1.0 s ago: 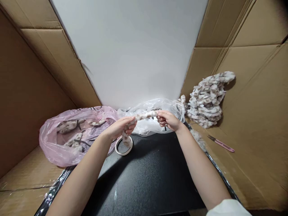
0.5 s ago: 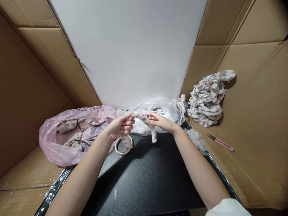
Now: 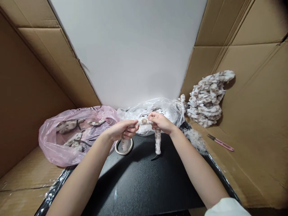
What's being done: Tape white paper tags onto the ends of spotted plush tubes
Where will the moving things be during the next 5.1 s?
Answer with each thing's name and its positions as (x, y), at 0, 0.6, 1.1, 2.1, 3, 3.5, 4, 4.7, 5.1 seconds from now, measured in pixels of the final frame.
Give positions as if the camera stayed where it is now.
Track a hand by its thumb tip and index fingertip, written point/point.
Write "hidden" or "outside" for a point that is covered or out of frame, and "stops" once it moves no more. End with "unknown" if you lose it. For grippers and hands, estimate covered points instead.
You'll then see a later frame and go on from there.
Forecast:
spotted plush tube: (144, 122) (140, 118) (123, 115) (151, 138) (143, 156) (142, 158) (138, 162) (136, 162) (135, 162)
left hand: (139, 121)/(135, 128) (133, 113)/(129, 119) (98, 106)/(91, 110) (139, 128)/(147, 129) (146, 120)/(145, 128) (145, 118)/(142, 125) (146, 118)/(143, 125) (143, 118)/(141, 126) (145, 118)/(144, 125)
right hand: (146, 117)/(151, 120) (141, 120)/(148, 126) (141, 125)/(146, 131) (140, 114)/(134, 125) (147, 112)/(145, 114) (143, 117)/(143, 117) (143, 118)/(143, 119) (144, 118)/(146, 116) (141, 122)/(143, 121)

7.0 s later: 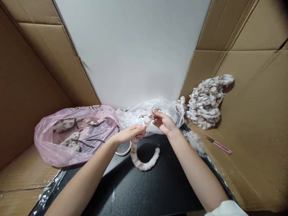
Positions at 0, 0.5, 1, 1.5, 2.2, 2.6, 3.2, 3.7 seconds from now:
spotted plush tube: (136, 161) (134, 160) (136, 161) (138, 143) (119, 127) (121, 125) (117, 154) (139, 143)
left hand: (149, 125)/(139, 136) (146, 124)/(148, 130) (139, 114)/(136, 120) (108, 103)/(106, 107) (73, 110)/(66, 114) (80, 110)/(70, 116) (109, 102)/(108, 109) (120, 104)/(118, 112)
right hand: (151, 112)/(153, 111) (146, 115)/(146, 115) (128, 130)/(132, 127) (126, 135)/(132, 144) (147, 136)/(157, 140) (156, 131)/(163, 138) (138, 138)/(135, 129) (127, 132)/(133, 140)

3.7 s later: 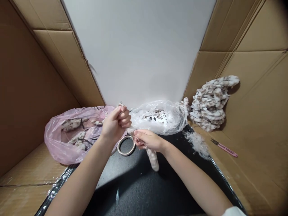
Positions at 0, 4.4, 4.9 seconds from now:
spotted plush tube: (143, 143) (125, 152) (123, 165)

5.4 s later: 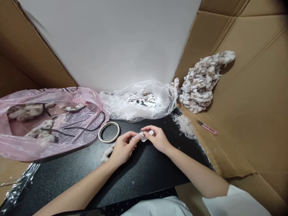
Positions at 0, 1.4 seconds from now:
spotted plush tube: (106, 155) (108, 149)
left hand: (142, 136)/(140, 138) (144, 150)/(156, 151)
right hand: (144, 134)/(142, 131) (142, 138)/(144, 138)

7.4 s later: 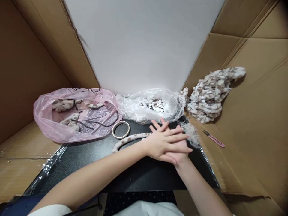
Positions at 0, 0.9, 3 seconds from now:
left hand: (175, 158)/(186, 143) (174, 187)/(193, 173) (133, 151)/(135, 154)
right hand: (166, 127)/(157, 118) (186, 131)/(162, 123) (159, 154)/(146, 148)

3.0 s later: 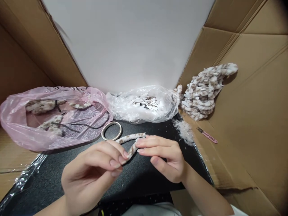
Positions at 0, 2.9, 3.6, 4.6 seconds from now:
spotted plush tube: (122, 143) (122, 143) (108, 148) (138, 135)
right hand: (152, 160)/(136, 156) (181, 162)/(162, 166) (143, 139)/(142, 136) (145, 135)/(145, 133)

